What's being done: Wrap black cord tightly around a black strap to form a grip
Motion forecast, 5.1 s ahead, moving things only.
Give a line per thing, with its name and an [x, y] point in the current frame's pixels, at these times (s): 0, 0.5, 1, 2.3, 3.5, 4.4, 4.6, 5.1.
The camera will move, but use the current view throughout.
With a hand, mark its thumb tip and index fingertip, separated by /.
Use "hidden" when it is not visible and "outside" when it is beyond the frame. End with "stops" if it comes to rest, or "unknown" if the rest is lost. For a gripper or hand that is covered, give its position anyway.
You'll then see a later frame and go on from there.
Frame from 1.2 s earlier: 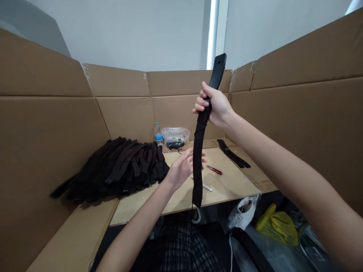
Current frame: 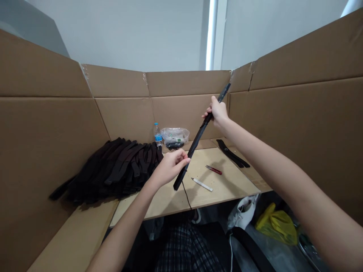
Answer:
long black strap: [199, 136] [229, 119] [200, 130] [192, 163] [197, 169] [197, 170] [204, 173] [212, 181]
thin black cord: [186, 168] [192, 171] [199, 139] [191, 144] [193, 154] [193, 161] [197, 163] [199, 165]
left hand: [190, 158]/[186, 163] [174, 183]/[172, 179] [199, 140]/[197, 145] [201, 143]/[200, 148] [194, 144]/[195, 146] [190, 155]/[188, 151] [189, 158]/[191, 163] [186, 156]/[180, 168]
right hand: [213, 97]/[213, 104] [245, 87]/[244, 95] [196, 84]/[201, 102] [182, 100]/[180, 125] [178, 111]/[179, 136] [171, 123]/[171, 144] [167, 129]/[168, 147] [167, 130]/[181, 145]

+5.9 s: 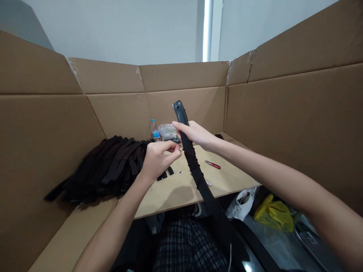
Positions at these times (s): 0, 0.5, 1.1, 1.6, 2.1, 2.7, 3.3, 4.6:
long black strap: [201, 184] [205, 183] [191, 179] [192, 173] [194, 176] [200, 176] [199, 176] [208, 133]
thin black cord: [192, 163] [196, 163] [187, 159] [189, 161] [191, 161] [194, 156] [197, 159] [196, 193]
left hand: [179, 148]/[182, 153] [186, 151]/[186, 158] [179, 142]/[180, 147] [192, 150]/[186, 146] [193, 151]/[185, 149] [177, 144]/[180, 150] [192, 151]/[188, 150] [202, 199]/[199, 209]
right hand: [170, 122]/[179, 137] [171, 122]/[181, 138] [172, 120]/[179, 136] [173, 124]/[185, 135] [174, 124]/[184, 134] [179, 124]/[186, 134] [179, 125]/[188, 134] [216, 98]/[215, 106]

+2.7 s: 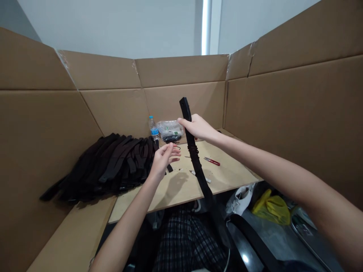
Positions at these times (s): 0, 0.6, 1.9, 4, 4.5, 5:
long black strap: [200, 174] [199, 173] [208, 130] [224, 145] [218, 147] [225, 152]
thin black cord: [193, 153] [196, 156] [195, 190] hidden hidden [163, 161]
left hand: [176, 140]/[178, 146] [191, 148]/[187, 147] [202, 196]/[198, 206] unknown
right hand: [177, 120]/[185, 130] [177, 121]/[186, 130] [216, 93]/[215, 101] [211, 134]/[214, 133] [207, 134]/[210, 133] [168, 169]/[158, 163]

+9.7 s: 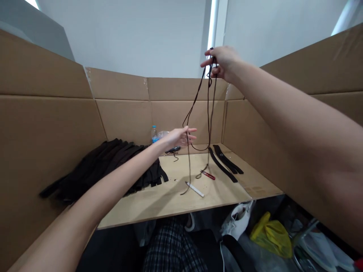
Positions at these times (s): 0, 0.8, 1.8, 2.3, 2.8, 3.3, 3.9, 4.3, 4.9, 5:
thin black cord: [204, 106] [179, 129] [226, 98] [228, 103] [240, 103] [220, 111] [198, 118] [211, 123] [192, 175] [192, 174]
left hand: [187, 126]/[196, 131] [183, 108]/[186, 115] [169, 144]/[171, 149] [163, 146]/[166, 150] [162, 150]/[162, 153] [170, 139]/[174, 141] [191, 156]/[197, 159] [190, 158]/[194, 163] [188, 150]/[180, 156] [187, 150]/[179, 157]
right hand: [209, 56]/[208, 55] [184, 120]/[186, 119] unknown

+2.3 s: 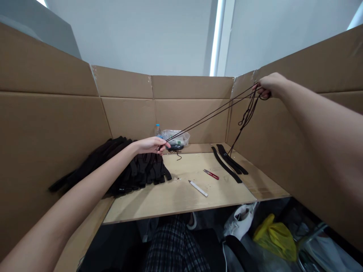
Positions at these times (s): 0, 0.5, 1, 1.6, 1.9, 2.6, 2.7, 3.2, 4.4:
thin black cord: [235, 101] [248, 101] [226, 109] [203, 116] [216, 122] [196, 174] [197, 174] [200, 162] [197, 164]
left hand: [167, 144]/[170, 148] [166, 148]/[166, 152] [174, 137]/[179, 140] [195, 155]/[201, 158] [194, 157]/[198, 162] [192, 149]/[184, 154] [191, 149]/[184, 155] [182, 162]/[182, 166] [177, 169]/[175, 171]
right hand: [261, 86]/[254, 90] [251, 96]/[251, 96] [230, 87]/[229, 86] [205, 77]/[206, 77] [227, 86]/[224, 89] [183, 155]/[180, 158] [181, 155]/[181, 161] [188, 156]/[196, 158] [190, 162]/[197, 164]

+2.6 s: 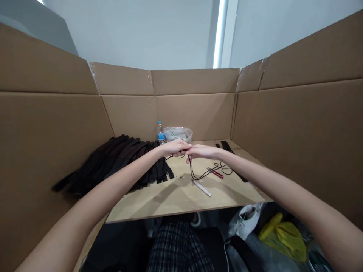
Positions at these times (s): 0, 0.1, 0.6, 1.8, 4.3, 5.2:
thin black cord: [199, 174] [199, 173] [203, 161] [200, 163] [213, 163] [178, 139]
left hand: [195, 147]/[186, 153] [193, 147]/[185, 154] [184, 161]/[184, 165] [179, 168]/[177, 170] [133, 108]/[132, 99] [171, 143]/[165, 140]
right hand: [184, 154]/[181, 157] [183, 154]/[183, 160] [190, 155]/[198, 157] [193, 160]/[200, 163] [259, 126]/[249, 129] [219, 125]/[220, 127]

